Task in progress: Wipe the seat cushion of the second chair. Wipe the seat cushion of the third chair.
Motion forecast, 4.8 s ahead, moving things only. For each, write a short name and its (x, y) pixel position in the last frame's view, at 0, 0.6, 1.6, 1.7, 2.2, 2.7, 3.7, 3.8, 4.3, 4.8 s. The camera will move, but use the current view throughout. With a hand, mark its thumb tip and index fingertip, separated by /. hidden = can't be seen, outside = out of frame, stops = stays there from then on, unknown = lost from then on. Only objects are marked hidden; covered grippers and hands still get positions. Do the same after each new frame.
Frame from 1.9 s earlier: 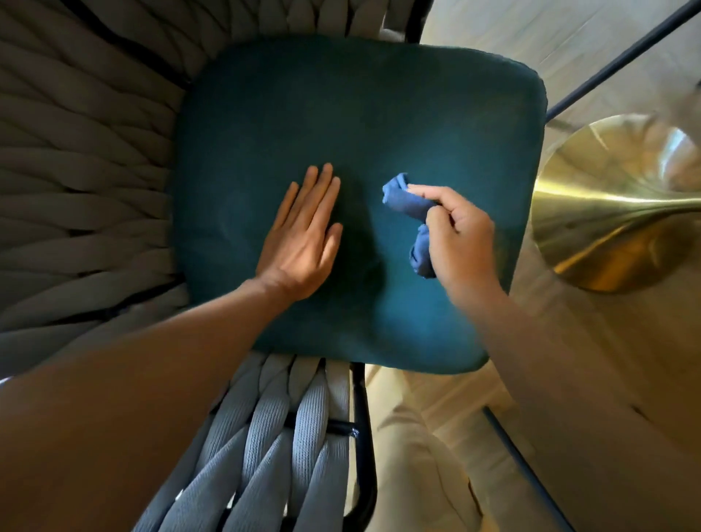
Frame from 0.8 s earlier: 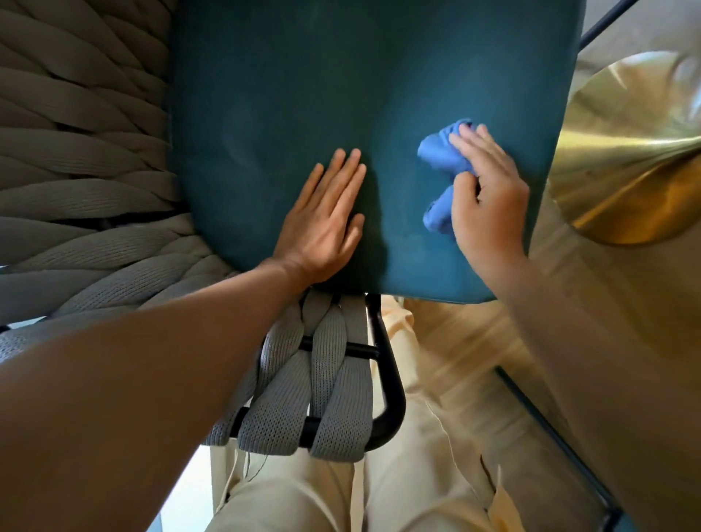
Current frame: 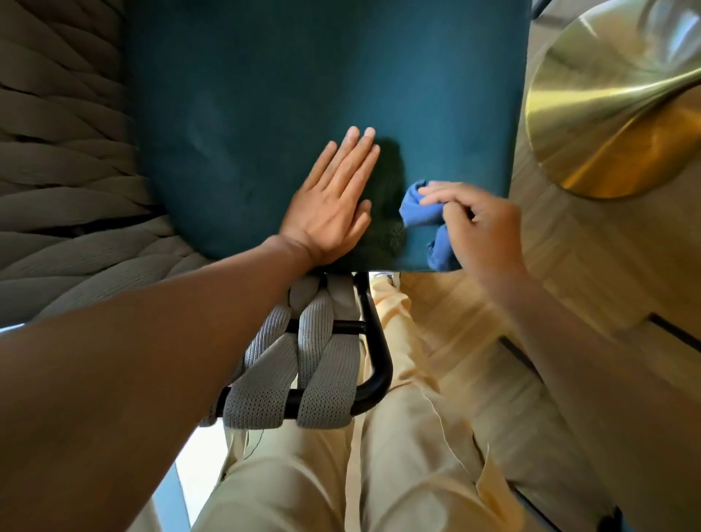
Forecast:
blue cleaning cloth: (428, 217) (420, 236) (553, 344) (558, 398) outside outside outside outside outside outside
left hand: (361, 200)/(367, 145) (385, 200)/(390, 150) (344, 289)/(337, 248) (355, 315)/(348, 276) (472, 513)/(479, 429) outside outside outside outside outside
right hand: (459, 206)/(428, 200) (448, 243)/(421, 229) (544, 314)/(524, 327) (546, 367)/(549, 388) outside outside outside outside outside outside

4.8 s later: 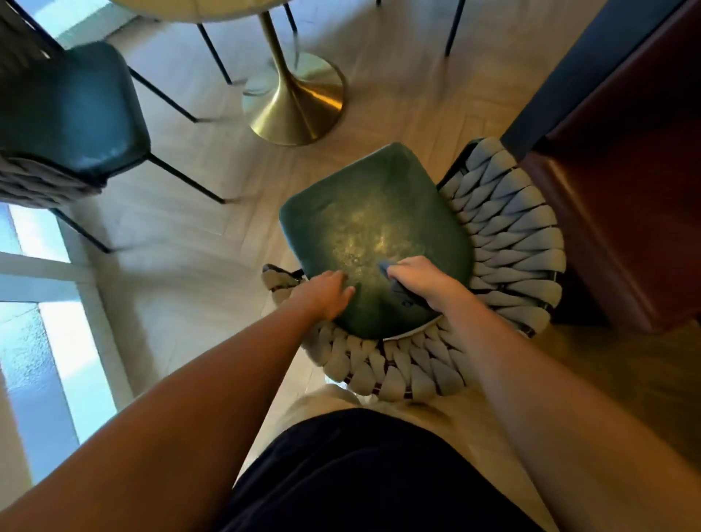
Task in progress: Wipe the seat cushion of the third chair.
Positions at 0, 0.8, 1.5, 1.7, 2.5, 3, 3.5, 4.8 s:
blue cleaning cloth: (400, 285) (446, 271) (491, 245) (478, 231) (451, 172) (400, 140) (375, 127) (363, 41)
left hand: (353, 287)/(343, 278) (384, 306)/(368, 296) (452, 294)/(427, 290) (454, 284)/(430, 283) (452, 223)/(430, 235) (416, 179)/(396, 195) (384, 164)/(367, 183) (359, 83)/(344, 103)
right hand: (392, 275)/(393, 284) (433, 265)/(437, 273) (481, 248)/(477, 252) (468, 232)/(463, 235) (446, 177)/(439, 180) (399, 143)/(396, 148) (369, 139)/(371, 141) (352, 48)/(351, 58)

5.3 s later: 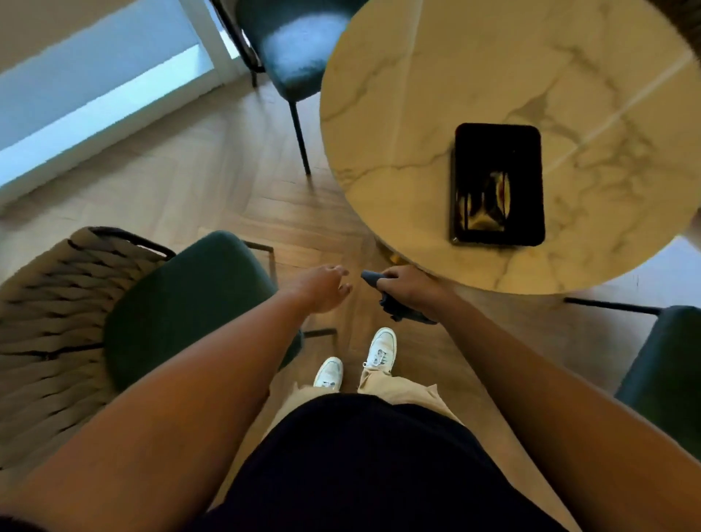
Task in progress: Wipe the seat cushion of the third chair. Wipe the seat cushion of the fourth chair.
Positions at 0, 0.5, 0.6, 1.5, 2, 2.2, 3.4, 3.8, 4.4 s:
blue cleaning cloth: (391, 301) (481, 365) (504, 380) outside outside outside outside outside outside
left hand: (352, 285)/(348, 270) (428, 319)/(429, 307) (446, 328)/(445, 312) (689, 469)/(687, 450) outside outside outside outside outside
right hand: (383, 287)/(379, 290) (478, 350)/(470, 354) (503, 363)/(493, 368) outside outside outside outside outside outside

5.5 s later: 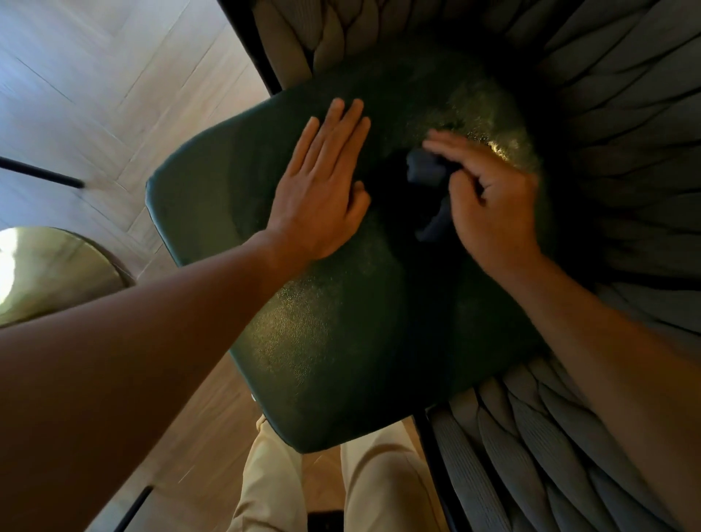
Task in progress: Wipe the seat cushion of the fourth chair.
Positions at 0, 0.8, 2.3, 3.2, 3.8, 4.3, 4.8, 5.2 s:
blue cleaning cloth: (432, 189) (428, 153) (522, 255) (445, 296) (461, 271) (363, 321) (409, 264) (362, 282)
left hand: (361, 179)/(360, 112) (380, 161)/(383, 91) (461, 206)/(497, 152) (457, 233)/(503, 198) (335, 277)/(362, 231) (333, 282)/(362, 234) (307, 316)/(309, 264) (302, 316)/(306, 266)
right hand: (462, 170)/(437, 142) (456, 161)/(430, 132) (559, 260)/(538, 235) (475, 299)/(456, 277) (445, 297)/(480, 272) (388, 324)/(373, 302) (425, 269)/(435, 227) (384, 290)/(369, 261)

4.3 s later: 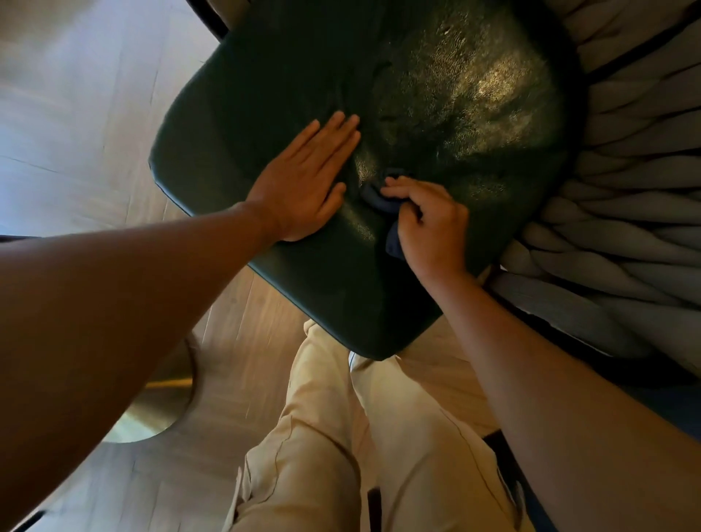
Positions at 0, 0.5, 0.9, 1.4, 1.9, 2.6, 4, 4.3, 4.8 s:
blue cleaning cloth: (389, 211) (408, 129) (373, 174) (395, 303) (539, 144) (440, 231) outside outside outside
left hand: (347, 184)/(355, 130) (336, 223)/(319, 176) (332, 227)/(317, 181) (339, 231)/(331, 178) (434, 200)/(434, 143) (414, 209)/(427, 155) outside/(430, 531) outside/(534, 499) outside/(645, 364)
right hand: (413, 202)/(391, 188) (424, 121)/(418, 81) (396, 170)/(372, 152) (409, 271)/(386, 282) (559, 151)/(576, 112) (468, 242)/(447, 221) outside outside outside

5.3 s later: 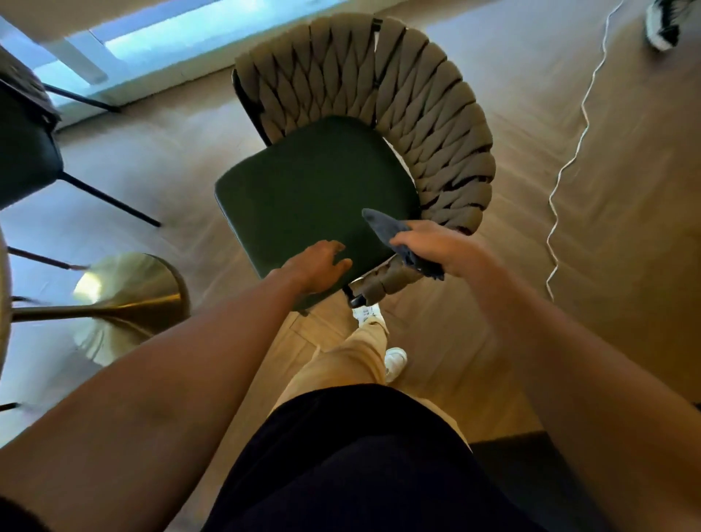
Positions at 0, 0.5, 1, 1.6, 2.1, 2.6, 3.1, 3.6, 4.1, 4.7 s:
blue cleaning cloth: (400, 241) (404, 186) (392, 150) (404, 126) (373, 84) (382, 61) outside outside outside outside
left hand: (350, 261)/(343, 245) (371, 215)/(361, 207) (374, 207)/(360, 214) (404, 190)/(387, 198) (394, 125)/(379, 145) (400, 103)/(380, 124) (349, 13)/(336, 42) outside outside outside/(67, 24)
right hand: (389, 235)/(386, 244) (400, 183)/(395, 179) (393, 148)/(375, 148) (409, 128)/(382, 136) (373, 82)/(355, 103) (382, 58)/(365, 81) outside outside outside outside

